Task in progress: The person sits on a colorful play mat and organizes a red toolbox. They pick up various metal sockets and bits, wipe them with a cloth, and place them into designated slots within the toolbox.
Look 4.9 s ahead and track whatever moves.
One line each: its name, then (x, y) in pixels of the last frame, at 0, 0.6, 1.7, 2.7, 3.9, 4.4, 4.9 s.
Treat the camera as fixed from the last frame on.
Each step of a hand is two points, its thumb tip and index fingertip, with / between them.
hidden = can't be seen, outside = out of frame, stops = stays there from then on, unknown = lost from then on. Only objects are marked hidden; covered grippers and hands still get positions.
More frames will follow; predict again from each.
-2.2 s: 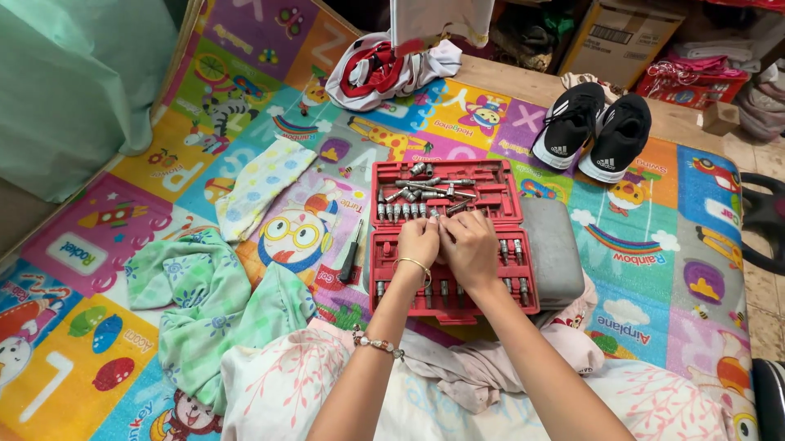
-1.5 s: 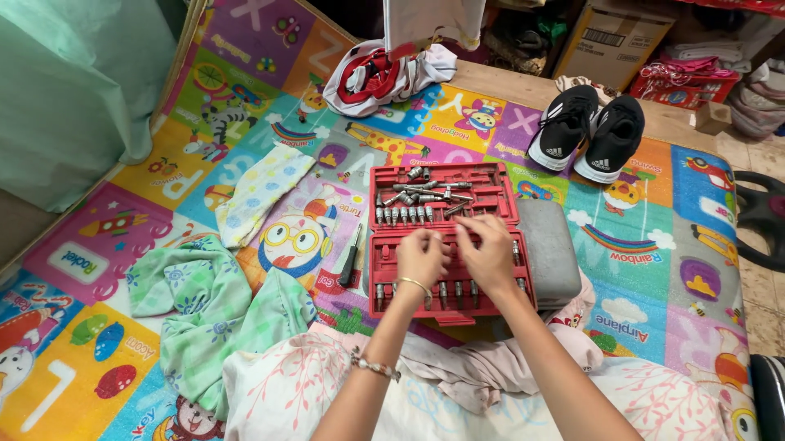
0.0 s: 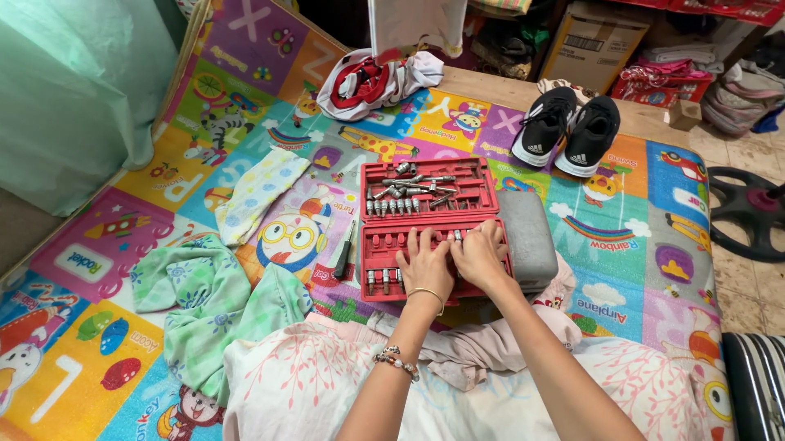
small chrome socket: (457, 236) (458, 248) (426, 203) stops
left hand: (440, 265)/(449, 243) (446, 261)/(449, 244) (418, 216)/(423, 206) (428, 234)/(430, 206) (439, 236)/(436, 212) (454, 259)/(450, 230) (457, 266)/(449, 234)
right hand: (451, 242)/(468, 248) (455, 259)/(463, 253) (426, 208)/(434, 213) (444, 198)/(445, 190) (468, 242)/(485, 242) (470, 246)/(481, 244) (469, 249)/(481, 249)

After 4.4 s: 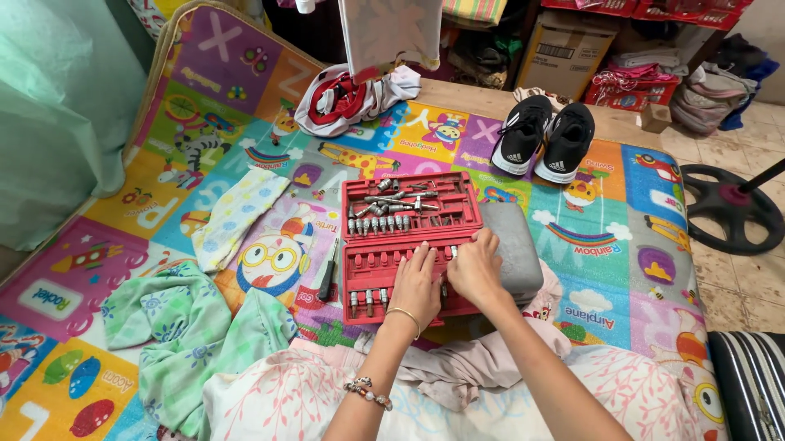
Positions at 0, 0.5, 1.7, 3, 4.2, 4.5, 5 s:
small chrome socket: (454, 251) (455, 254) (422, 228) (414, 221) stops
left hand: (438, 279)/(432, 249) (441, 285)/(431, 253) (420, 258)/(418, 231) (445, 266)/(449, 251) (459, 291)/(457, 255) (458, 298)/(455, 256) (454, 274)/(451, 240)
right hand: (453, 263)/(464, 261) (452, 267)/(464, 266) (425, 232)/(435, 237) (460, 263)/(477, 260) (465, 262)/(478, 263) (464, 265)/(475, 265) (461, 251)/(467, 256)

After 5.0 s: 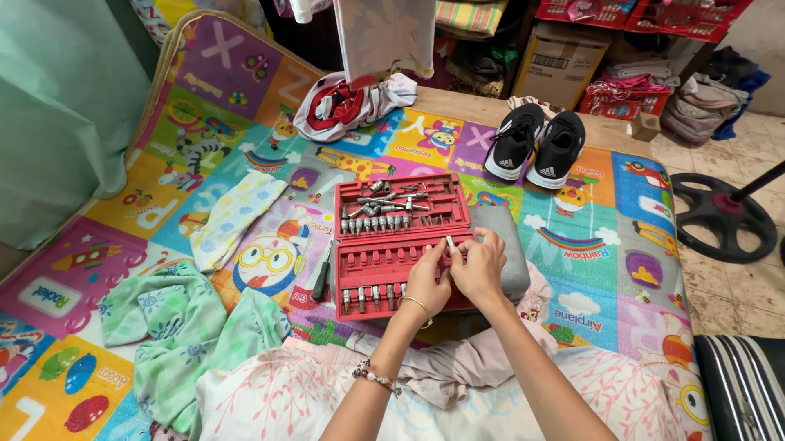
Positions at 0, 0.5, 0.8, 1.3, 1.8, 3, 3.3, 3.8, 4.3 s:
small chrome socket: (450, 243) (429, 224) (423, 219) stops
small chrome socket: (470, 247) (470, 247) (470, 247) (470, 247) hidden (471, 249) (471, 248) (469, 247) (463, 224)
left hand: (446, 272)/(443, 239) (425, 252)/(430, 226) (420, 243)/(421, 224) (414, 246)/(415, 224) (426, 244)/(420, 225) (467, 294)/(466, 252) (468, 293)/(466, 254) (462, 292)/(465, 250) (449, 243)/(463, 247)
right hand: (453, 250)/(459, 255) (430, 228)/(436, 232) (420, 221)/(427, 225) (417, 224)/(421, 221) (441, 227)/(444, 220) (479, 264)/(480, 257) (471, 265)/(471, 260) (476, 262)/(479, 257) (471, 232)/(477, 240)

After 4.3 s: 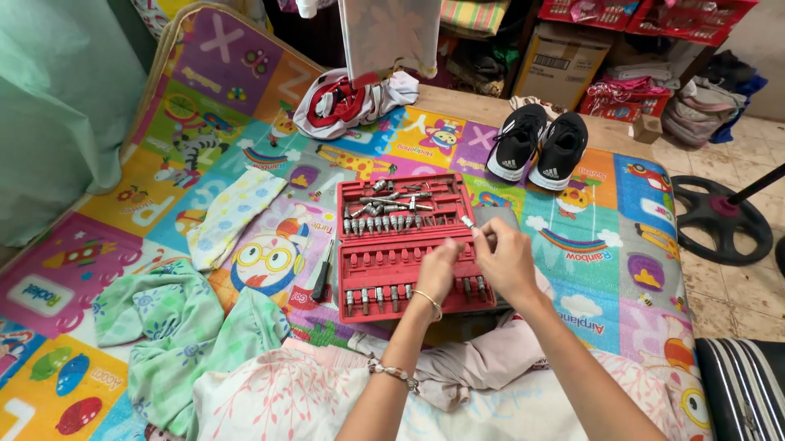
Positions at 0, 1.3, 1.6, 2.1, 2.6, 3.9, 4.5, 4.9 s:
small chrome socket: (467, 222) (421, 214) hidden hidden hidden (424, 213) stops
left hand: (452, 240)/(466, 245) (422, 215)/(417, 205) (427, 216)/(422, 207) (430, 223)/(427, 211) (431, 211)/(426, 208) (348, 270)/(337, 244) (352, 311)/(335, 300) (358, 310)/(338, 298)
right hand: (475, 230)/(481, 238) (447, 196)/(453, 202) (464, 177)/(468, 178) (440, 212)/(449, 210) (455, 188)/(462, 189) (424, 213)/(426, 209) (385, 297)/(386, 281) (371, 312)/(375, 287)

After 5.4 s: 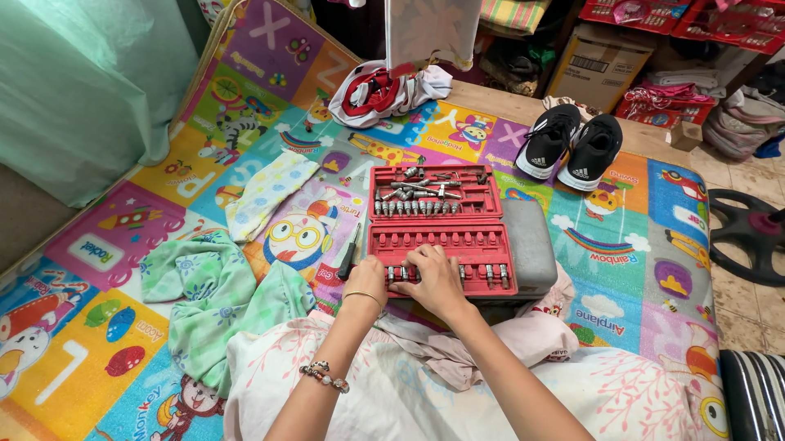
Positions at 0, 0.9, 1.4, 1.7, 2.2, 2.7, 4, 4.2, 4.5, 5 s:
pale pink cloth: (491, 345) (491, 345) (491, 345) (492, 346) (470, 283) (492, 282) (476, 312) (480, 297) (480, 292) (474, 301)
left hand: (379, 283)/(373, 268) (383, 289)/(378, 285) (384, 287)/(371, 283) (353, 269)/(355, 254) (366, 256)/(350, 232) stops
right hand: (394, 289)/(408, 267) (395, 293)/(411, 270) (420, 286)/(426, 275) (416, 350)/(427, 335) (476, 259)/(482, 241) (388, 249)/(363, 234) (399, 251)/(382, 245) (383, 238)/(375, 229) (384, 248)/(372, 238) (378, 255)/(372, 250)

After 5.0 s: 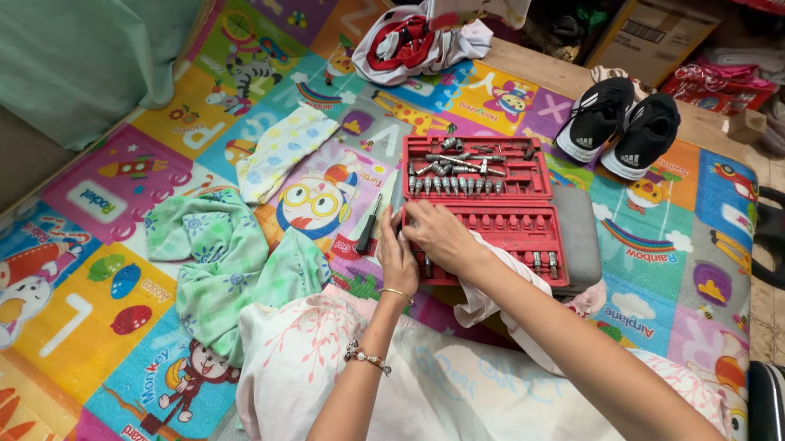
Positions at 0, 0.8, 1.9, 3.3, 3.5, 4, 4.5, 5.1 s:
left hand: (404, 231)/(388, 206) (402, 234)/(389, 208) (401, 237)/(389, 211) (399, 234)/(385, 205) (398, 233)/(383, 205) (438, 296)/(398, 214) (438, 304)/(394, 215) (442, 304)/(395, 213)
right hand: (416, 236)/(410, 230) (435, 244)/(414, 236) (462, 252)/(436, 238) (419, 236)/(400, 191) (408, 236)/(396, 196) (425, 230)/(407, 194) (422, 241)/(379, 216) (414, 223)/(417, 171)

